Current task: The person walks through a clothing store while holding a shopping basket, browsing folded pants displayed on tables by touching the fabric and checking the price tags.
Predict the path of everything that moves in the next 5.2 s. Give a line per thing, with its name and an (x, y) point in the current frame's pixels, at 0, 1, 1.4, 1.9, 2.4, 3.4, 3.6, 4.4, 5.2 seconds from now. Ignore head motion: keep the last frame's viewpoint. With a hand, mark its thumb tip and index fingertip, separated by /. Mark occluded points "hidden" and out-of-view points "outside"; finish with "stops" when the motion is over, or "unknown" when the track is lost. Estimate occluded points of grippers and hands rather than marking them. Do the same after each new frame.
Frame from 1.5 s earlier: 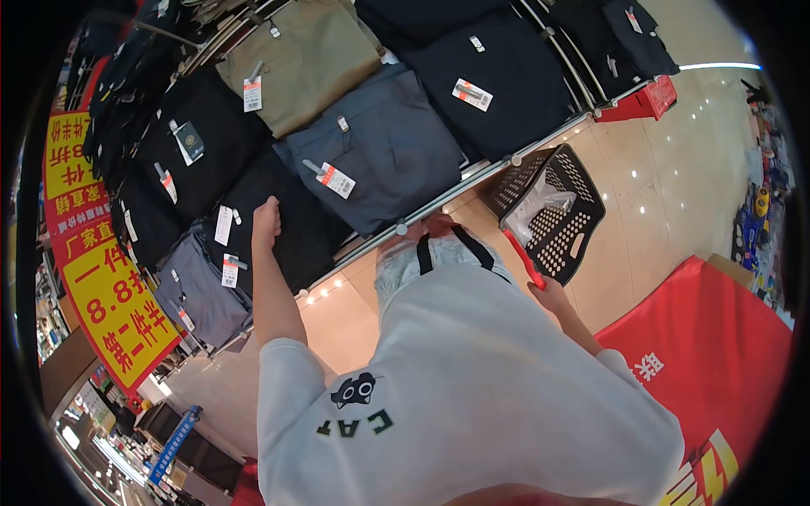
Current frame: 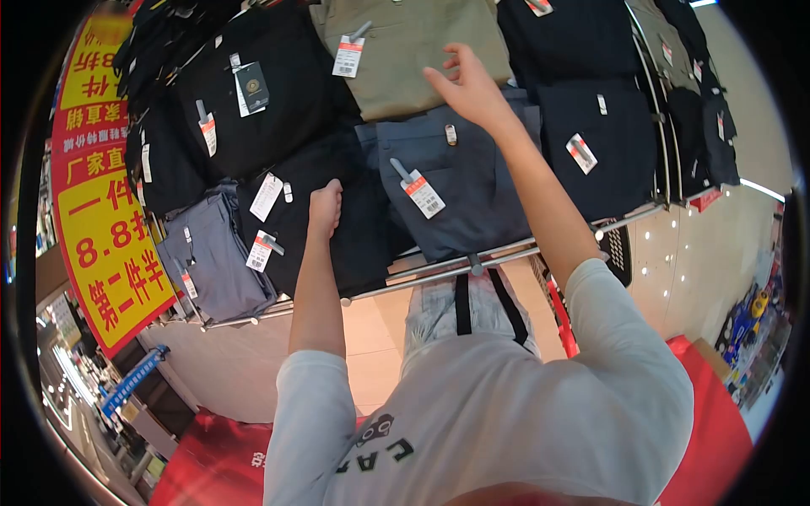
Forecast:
black wheeled shopping basket with red handle: (592, 257) (592, 257) (592, 257) (592, 257) (592, 257) (602, 278) (610, 276) (625, 260) (652, 247)
left hand: (339, 184)/(332, 199) (339, 187)/(331, 201) (339, 188)/(331, 200) (340, 187)/(336, 201) (340, 188)/(334, 202) (469, 316)/(465, 324) (465, 316)/(460, 325) (442, 216)/(415, 222) (431, 243)/(427, 237)
right hand: (425, 72)/(446, 50) (383, 52)/(382, 47) (385, 59)/(384, 60) (377, 93)/(386, 71) (438, 157)/(444, 126) (582, 334)/(583, 334) (595, 324)/(595, 325) (632, 299)/(631, 301) (533, 179)/(540, 159)

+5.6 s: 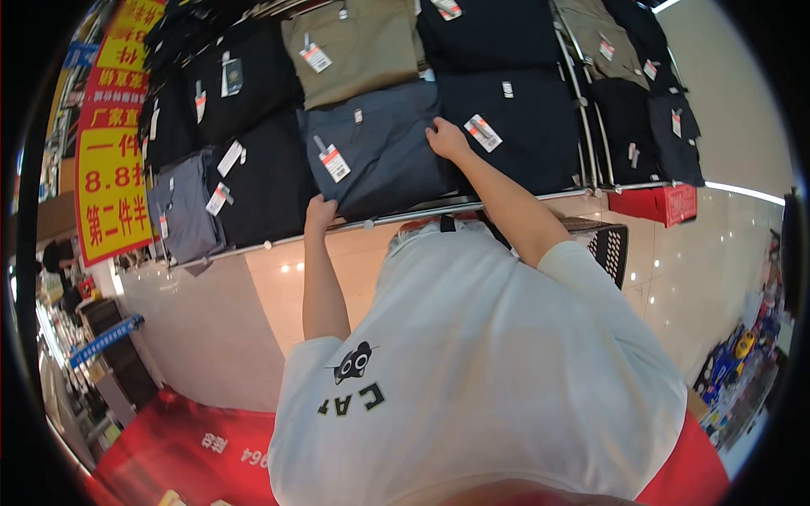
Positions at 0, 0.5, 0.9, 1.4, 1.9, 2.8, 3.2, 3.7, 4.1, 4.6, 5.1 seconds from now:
black wheeled shopping basket with red handle: (592, 250) (592, 250) (592, 250) (592, 250) (592, 250) (592, 250) (592, 250) (592, 250) (592, 250) (608, 279) (637, 290)
left hand: (333, 201)/(334, 201) (413, 129)/(405, 117) (438, 105)/(426, 91) (490, 95)/(476, 78) (488, 97)/(475, 80) (523, 55)/(527, 31) outside (535, 60)/(535, 38) (520, 170)/(517, 173) (483, 232)/(484, 238) (485, 304)/(481, 307)
right hand: (425, 129)/(432, 131) (530, 171)/(536, 162) (568, 153)/(580, 131) (540, 98)/(547, 84) (535, 100)/(542, 85) (536, 103)/(544, 87) (537, 102)/(545, 88) (537, 101)/(546, 88) (590, 189)/(603, 178) (594, 285)/(592, 287) (636, 278)/(632, 278)

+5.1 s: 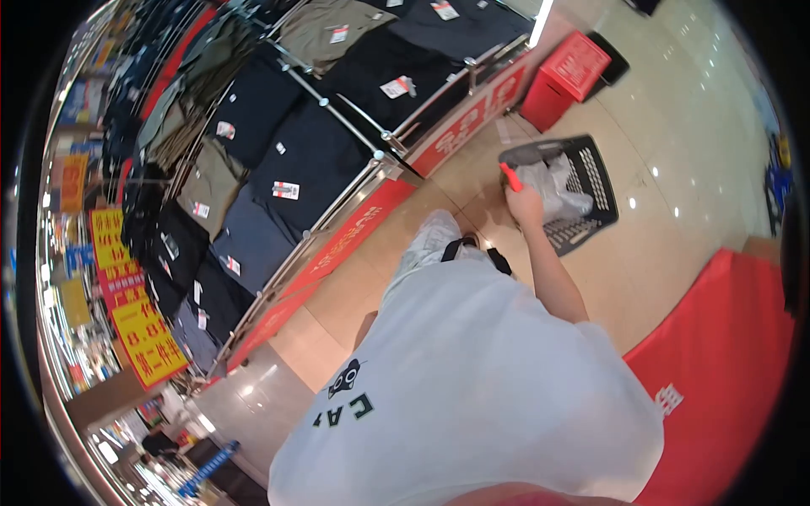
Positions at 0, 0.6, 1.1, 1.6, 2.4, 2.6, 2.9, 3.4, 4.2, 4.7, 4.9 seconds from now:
black wheeled shopping basket with red handle: (559, 192) (572, 159) (569, 37) (569, 37) (569, 37) (569, 37) (569, 37) (613, 115) (667, 160) (698, 142) (706, 133)
left hand: (373, 308)/(378, 312) (381, 218)/(390, 228) (367, 145)/(379, 159) (377, 102)/(373, 110) (381, 116)/(377, 121) (382, 117)/(377, 124) (376, 99)/(372, 112) (431, 61)/(420, 77) (625, 162)/(623, 158) (668, 153)/(664, 148) (681, 143)/(676, 138)
right hand: (510, 186)/(514, 188) (567, 177)/(571, 181) (501, 54)/(505, 55) (395, 44)/(395, 36) (443, 26)/(434, 6) (450, 33)/(442, 13) (461, 23)/(460, 18) (600, 157)/(612, 150) (632, 175)/(631, 177) (676, 167)/(674, 169) (689, 156)/(686, 159)

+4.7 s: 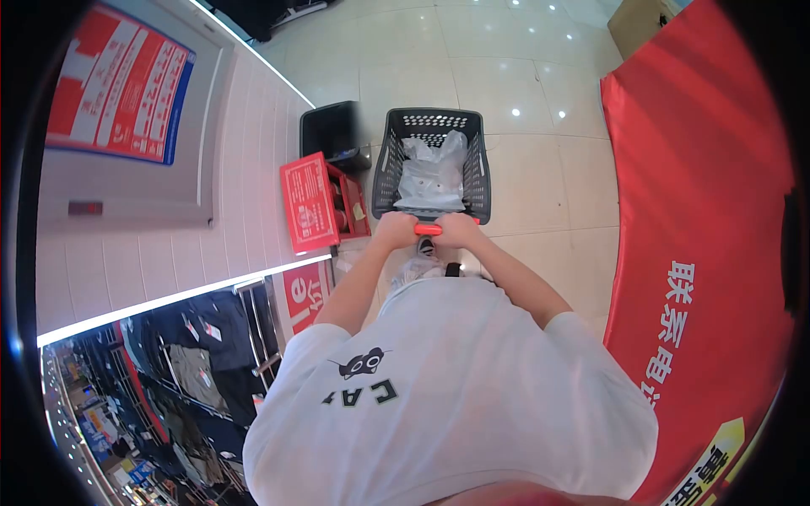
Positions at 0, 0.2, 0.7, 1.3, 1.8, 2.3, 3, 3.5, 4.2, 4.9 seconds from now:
black wheeled shopping basket with red handle: (432, 164) (434, 125) (433, 44) (388, 1) outside outside (257, 10) (212, 36) (176, 64) (147, 93)
left hand: (416, 232)/(409, 230) (421, 190)/(413, 190) (436, 96)/(430, 98) (415, 29)/(410, 32) (397, 0)/(394, 5) outside (345, 45)/(352, 49) (235, 32)/(229, 38) (194, 52)/(196, 56) (161, 81)/(163, 84)
right hand: (434, 237)/(438, 232) (439, 193)/(443, 191) (454, 93)/(457, 95) (428, 20)/(429, 20) outside outside outside (242, 22)/(243, 24) (196, 49)/(199, 49) (161, 78)/(165, 77)

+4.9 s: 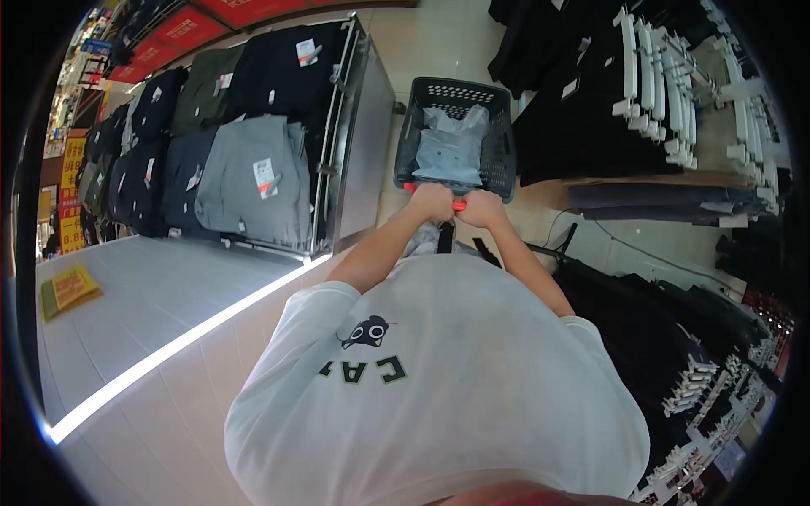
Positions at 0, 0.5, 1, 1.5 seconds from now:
black wheeled shopping basket with red handle: (456, 138) (452, 61) (426, 6) outside
left hand: (447, 209)/(443, 206) (469, 122)/(461, 122) (470, 40)/(462, 44) outside
right hand: (457, 212)/(466, 209) (477, 117)/(485, 117) (474, 32)/(477, 32) outside

